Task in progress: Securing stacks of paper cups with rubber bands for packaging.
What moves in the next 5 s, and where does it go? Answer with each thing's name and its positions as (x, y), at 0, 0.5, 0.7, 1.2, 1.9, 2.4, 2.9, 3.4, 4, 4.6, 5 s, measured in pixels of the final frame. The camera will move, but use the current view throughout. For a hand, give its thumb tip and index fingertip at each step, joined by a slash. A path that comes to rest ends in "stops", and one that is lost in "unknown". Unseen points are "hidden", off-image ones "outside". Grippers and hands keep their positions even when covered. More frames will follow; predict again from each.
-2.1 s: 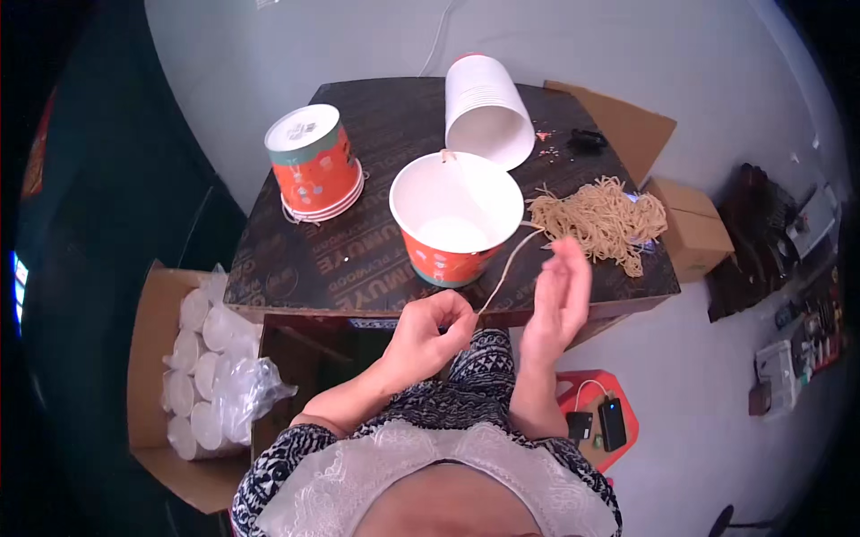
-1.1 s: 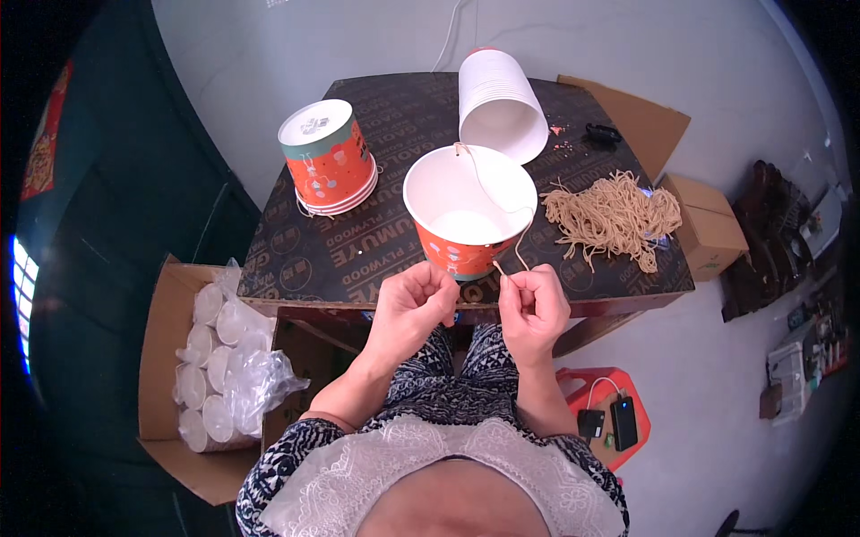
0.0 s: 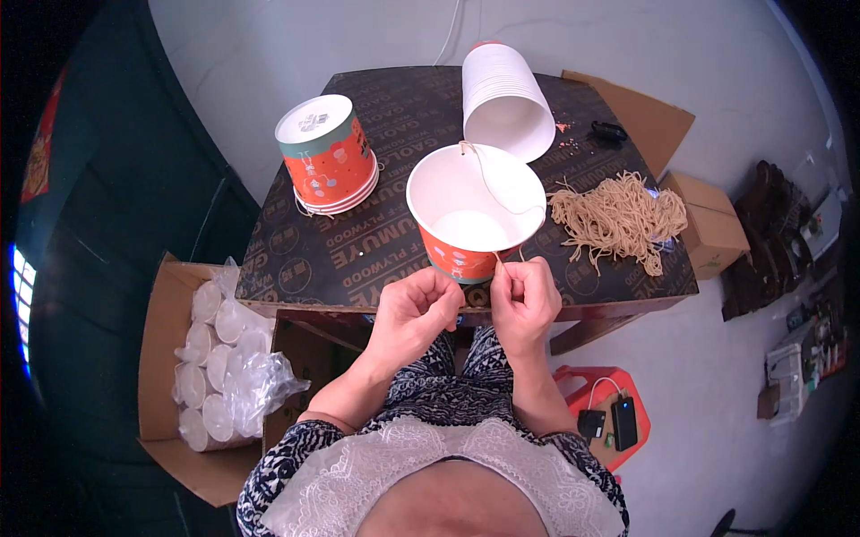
orange paper cup with white inside: (474, 212) (475, 208) (471, 210) (456, 219) (463, 223) (475, 226) (476, 224) (478, 224) (482, 227) (479, 221) (479, 220)
piece of tan string: (531, 211) (529, 204) (524, 209) (520, 206) (522, 212) (510, 212) (527, 224) (523, 233) stops
left hand: (456, 294)/(456, 301) (463, 222)/(472, 207) (474, 233)/(483, 226) (479, 239)/(474, 238) (503, 230)/(499, 239) (504, 248)/(506, 250) (513, 243)/(514, 238) (515, 244)/(514, 236) (514, 248)/(512, 237) (512, 242)/(508, 235) (518, 241)/(511, 235)
right hand: (499, 266)/(509, 276) (495, 257)/(502, 261) (498, 255)/(505, 259) (509, 257)/(515, 253) (516, 258)/(519, 254) (517, 218)/(512, 207) (538, 238)/(538, 232) (530, 238)/(534, 237) (528, 256)/(534, 255) (531, 242)/(529, 236) (527, 242)/(529, 238)

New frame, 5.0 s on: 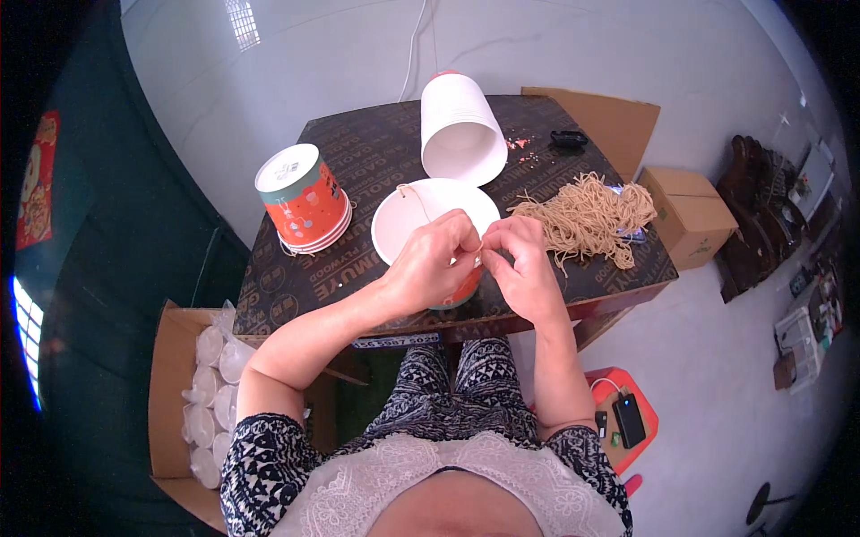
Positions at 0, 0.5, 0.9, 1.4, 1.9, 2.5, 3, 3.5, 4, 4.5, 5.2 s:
piece of tan string: (477, 250) (484, 248) (476, 249) (475, 248) (472, 242) (479, 241) (473, 237) (477, 249) (478, 253) (482, 248) (511, 236)
left hand: (472, 255)/(463, 249) (477, 253)/(468, 248) (460, 236)/(453, 241) (462, 235)/(456, 242) (464, 230)/(463, 229) (468, 239)/(466, 236) (462, 266)/(462, 260) (468, 259)/(470, 253) (463, 254)/(470, 246) (473, 265)/(478, 254) (462, 263)/(465, 264)
right hand: (484, 254)/(484, 250) (498, 250)/(495, 250) (500, 266)/(500, 263) (493, 257)/(492, 262) (495, 256)/(500, 251) (485, 252)/(487, 252) (491, 248)/(497, 248) (485, 260)/(490, 256) (487, 260)/(485, 264) (486, 260)/(484, 263) (527, 241)/(530, 243)

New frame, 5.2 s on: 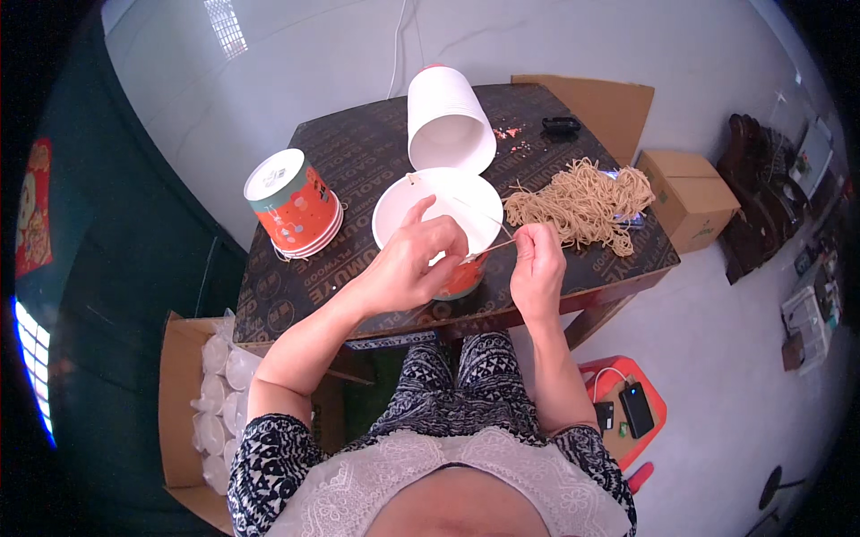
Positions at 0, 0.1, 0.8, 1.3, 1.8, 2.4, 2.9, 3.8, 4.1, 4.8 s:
orange paper cup with white inside: (439, 230) (438, 230) (438, 208) (312, 264) (191, 193) (255, 164) (280, 188) (287, 187) stops
piece of tan string: (500, 228) (499, 226) (499, 206) (369, 334) hidden hidden hidden hidden hidden hidden
left hand: (451, 259)/(453, 260) (450, 261)/(453, 261) (376, 277)/(352, 253) (335, 305)/(247, 263) (232, 219)/(161, 187) (298, 200)/(256, 138) (318, 237)/(293, 176) (414, 162)/(399, 163) (412, 165)/(406, 172) (404, 172)/(399, 162)
right hand: (518, 233)/(521, 235) (517, 234)/(519, 235) (445, 274)/(448, 270) (371, 340)/(379, 336) (474, 245)/(481, 239) (481, 254)/(487, 253) (480, 262)/(484, 260) (492, 155)/(504, 144) (487, 156)/(495, 155) (485, 162)/(491, 155)

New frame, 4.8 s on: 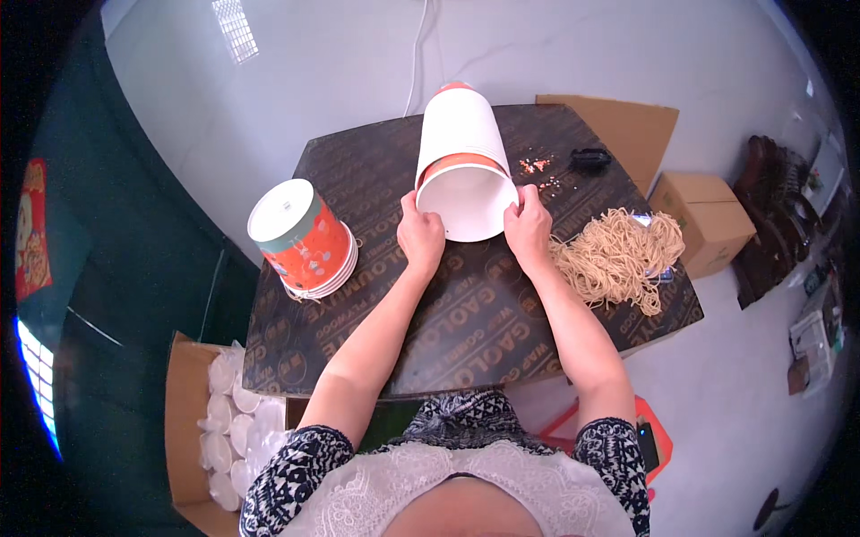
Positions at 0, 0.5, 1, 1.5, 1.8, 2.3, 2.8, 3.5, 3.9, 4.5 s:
orange paper cup with white inside: (465, 196) (463, 200) (432, 245) (421, 278) stops
piece of tan string: hidden hidden hidden hidden hidden hidden (602, 186) hidden hidden (515, 290)
left hand: (425, 210)/(418, 198) (412, 214)/(405, 193) (375, 227)/(390, 200) (383, 235)/(401, 221) (368, 207)/(370, 192) (363, 250)/(372, 240) (359, 266)/(369, 260) (376, 278)/(387, 271) (427, 323)/(430, 296) (396, 316)/(403, 302)
right hand: (513, 202)/(520, 195) (518, 199)/(511, 192) (519, 246)/(500, 263) (577, 262)/(576, 260) (582, 250)/(581, 249) (561, 229)/(558, 228) (606, 151)/(602, 154) outside unknown

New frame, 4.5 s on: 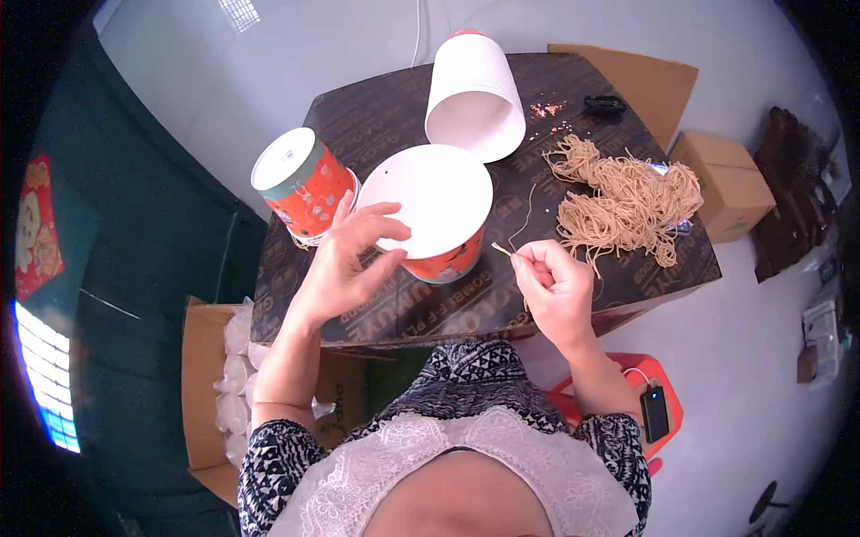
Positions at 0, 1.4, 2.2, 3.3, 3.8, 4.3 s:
left hand: (397, 256)/(404, 240) (451, 234)/(468, 219) (463, 243)/(466, 240) (453, 239)/(455, 238) (447, 214)/(452, 226) (446, 216)/(452, 211)
right hand: (512, 261)/(518, 264) (483, 259)/(494, 255) (480, 247)/(485, 248) (484, 255)/(486, 239) (475, 257)/(473, 260) (476, 254)/(473, 259)

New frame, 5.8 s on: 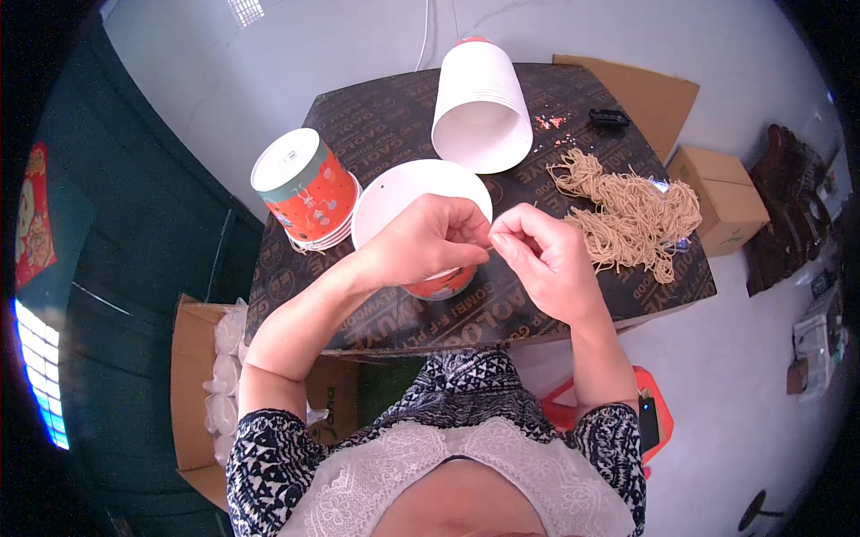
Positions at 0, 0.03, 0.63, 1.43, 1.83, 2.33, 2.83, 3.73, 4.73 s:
piece of tan string: (492, 238) (489, 236) (496, 217) (486, 243) (484, 240) (483, 233) (484, 237) (487, 252) (490, 278)
left hand: (483, 257)/(485, 248) (484, 257)/(486, 249) (480, 248)/(476, 247) (479, 255)/(475, 249) (473, 241)/(477, 227) (470, 239)/(468, 229) (471, 240)/(468, 237) (456, 239)/(460, 232) (473, 243)/(481, 231)
right hand: (497, 240)/(501, 242) (492, 236)/(497, 238) (503, 252)/(498, 228) (494, 242)/(489, 235) (493, 241)/(492, 238) (489, 243)/(480, 228) (490, 246)/(487, 243) (492, 262)/(495, 256) (491, 248)/(483, 256)

